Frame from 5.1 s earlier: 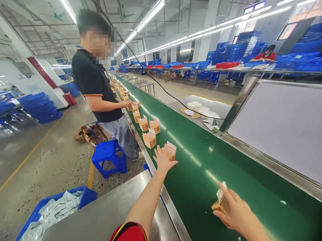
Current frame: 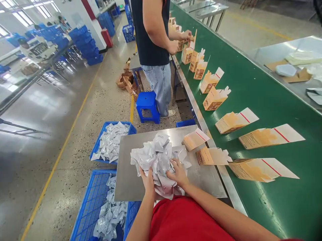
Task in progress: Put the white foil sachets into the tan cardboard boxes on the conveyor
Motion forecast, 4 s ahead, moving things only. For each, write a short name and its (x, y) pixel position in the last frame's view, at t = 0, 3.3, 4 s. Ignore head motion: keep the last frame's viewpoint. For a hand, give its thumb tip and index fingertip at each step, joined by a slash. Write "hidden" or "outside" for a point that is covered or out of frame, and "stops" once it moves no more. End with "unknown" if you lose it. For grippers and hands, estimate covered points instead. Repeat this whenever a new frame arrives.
bunch of white foil sachets: (158, 164) (220, 172) (220, 172)
left hand: (149, 168)/(141, 166) (276, 232)/(294, 221) outside
right hand: (169, 173)/(168, 163) outside unknown

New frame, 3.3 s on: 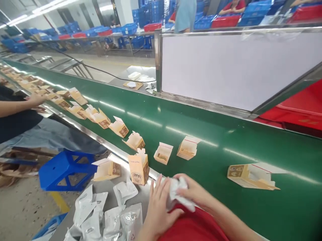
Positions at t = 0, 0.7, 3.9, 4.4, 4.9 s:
tan cardboard box: (188, 148) (199, 152) hidden hidden hidden
tan cardboard box: hidden hidden (198, 174) (207, 183) (207, 183)
white foil sachet: hidden hidden (118, 233) (119, 218) (201, 159)
left hand: (169, 203)/(169, 183) (202, 166)/(195, 152) (192, 189)/(185, 172) (127, 219)/(132, 208) (181, 173)/(167, 159)

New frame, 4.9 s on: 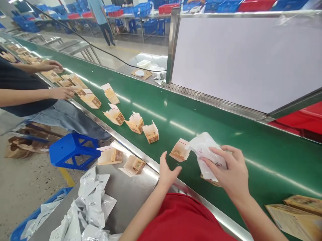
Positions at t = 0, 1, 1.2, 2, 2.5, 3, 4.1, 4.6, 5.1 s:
white foil sachet: (207, 153) (226, 165) (231, 168) (231, 168) hidden hidden hidden hidden hidden
white foil sachet: hidden (105, 190) (141, 201) (181, 148) hidden hidden hidden hidden hidden
tan cardboard box: (150, 133) (150, 133) (150, 133) (180, 148) (204, 162) (252, 190) stops
white foil sachet: hidden hidden (111, 178) (111, 178) (108, 177) (147, 203) hidden hidden hidden
tan cardboard box: (135, 123) (135, 123) (135, 123) (135, 123) (135, 123) (135, 123) (194, 164) (214, 166) (252, 171)
white foil sachet: hidden hidden hidden hidden hidden hidden (103, 214) (92, 211) (173, 190)
left hand: (182, 165)/(169, 151) (101, 208)/(103, 194) (130, 195)/(139, 183) (184, 156)/(177, 143) (121, 182)/(113, 180) (145, 208)/(149, 190) (200, 179)/(190, 157) (114, 204)/(106, 193) (169, 187)/(167, 173)
right hand: (201, 158)/(202, 151) (185, 185)/(181, 173) (157, 195)/(152, 175) (188, 160)/(182, 159) unknown

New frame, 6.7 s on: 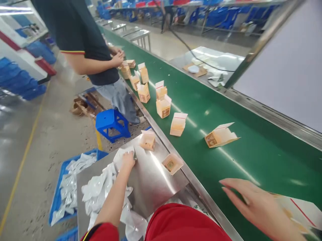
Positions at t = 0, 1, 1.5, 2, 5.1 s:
white foil sachet: (122, 157) (253, 148) hidden hidden hidden
tan cardboard box: (220, 137) (248, 147) (258, 166) (279, 205) hidden
left hand: (134, 159)/(133, 153) (255, 162)/(238, 140) (231, 230)/(228, 216) (129, 157)/(128, 153) (231, 181)/(221, 160)
right hand: (229, 190)/(224, 184) (264, 155)/(259, 156) unknown

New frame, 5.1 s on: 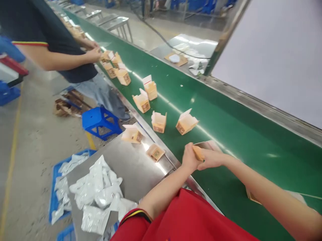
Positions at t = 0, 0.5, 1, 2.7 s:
tan cardboard box: (201, 152) (221, 168) (284, 220) hidden
white foil sachet: hidden (92, 183) (127, 181) hidden
left hand: (204, 161)/(196, 145) (103, 182)/(97, 180) (115, 179)/(124, 173) (95, 167)/(97, 163)

